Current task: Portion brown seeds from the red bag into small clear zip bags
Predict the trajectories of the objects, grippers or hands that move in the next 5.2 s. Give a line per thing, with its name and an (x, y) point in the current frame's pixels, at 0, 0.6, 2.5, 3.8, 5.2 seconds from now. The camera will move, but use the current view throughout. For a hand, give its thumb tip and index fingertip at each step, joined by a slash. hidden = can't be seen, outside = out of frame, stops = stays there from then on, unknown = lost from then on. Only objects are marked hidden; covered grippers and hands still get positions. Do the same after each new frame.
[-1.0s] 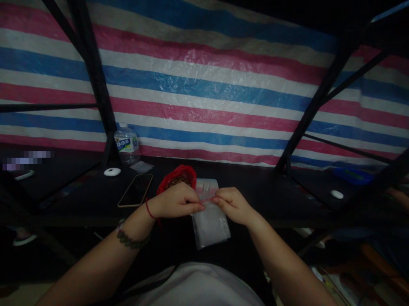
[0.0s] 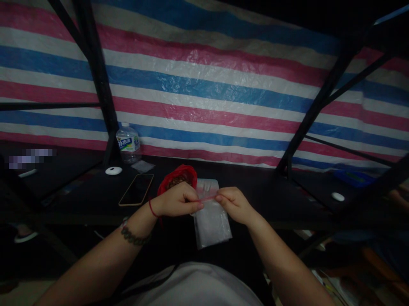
clear zip bags with red seal: (212, 222) (211, 230) (238, 185) (226, 192) (225, 190)
red plastic bag: (178, 181) (178, 181) (178, 181) (178, 181) (179, 189)
left hand: (204, 207)/(185, 211) (210, 214)/(191, 216) (194, 197)/(187, 202) (189, 196)/(182, 203) (189, 193)/(188, 181)
right hand: (214, 197)/(225, 208) (204, 212)/(216, 218) (241, 189)/(237, 188) (224, 191)/(226, 185) (218, 186)/(217, 178)

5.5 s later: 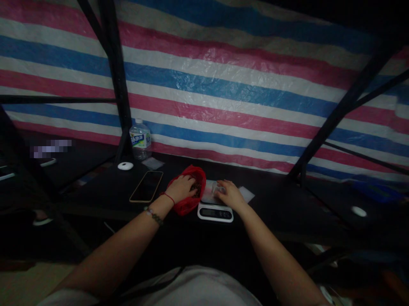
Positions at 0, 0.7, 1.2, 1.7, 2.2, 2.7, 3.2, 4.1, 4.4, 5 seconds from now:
left hand: (197, 190)/(196, 185) (195, 190)/(196, 182) (186, 194)/(188, 185) (190, 188)/(191, 185) (188, 188)/(195, 183) (188, 183)/(195, 180) (188, 184)/(195, 180) (190, 189)/(194, 179) (190, 186)/(194, 180) (191, 184)/(193, 178)
right hand: (217, 192)/(216, 183) (204, 184)/(199, 181) (200, 189)/(194, 186) (193, 194)/(190, 189) (191, 193)/(188, 186) (189, 190)/(189, 181) (189, 191)/(189, 182) (189, 191)/(189, 182) (189, 189)/(191, 177) (193, 185)/(188, 177)

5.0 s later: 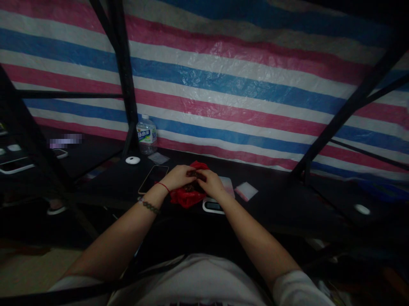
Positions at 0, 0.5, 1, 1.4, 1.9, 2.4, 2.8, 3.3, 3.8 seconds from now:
left hand: (196, 178)/(198, 173) (196, 178)/(199, 170) (195, 174)/(197, 168) (195, 172)/(200, 165) (196, 172)/(201, 165) (196, 171)/(201, 163) (197, 175)/(205, 167) (198, 173)/(202, 164) (199, 173)/(201, 171)
right hand: (199, 180)/(193, 172) (199, 181)/(195, 171) (197, 182)/(197, 170) (196, 179)/(200, 171) (199, 175)/(198, 170) (202, 171)/(201, 172) (197, 178)/(198, 172) (196, 179)/(197, 171) (194, 181)/(195, 173)

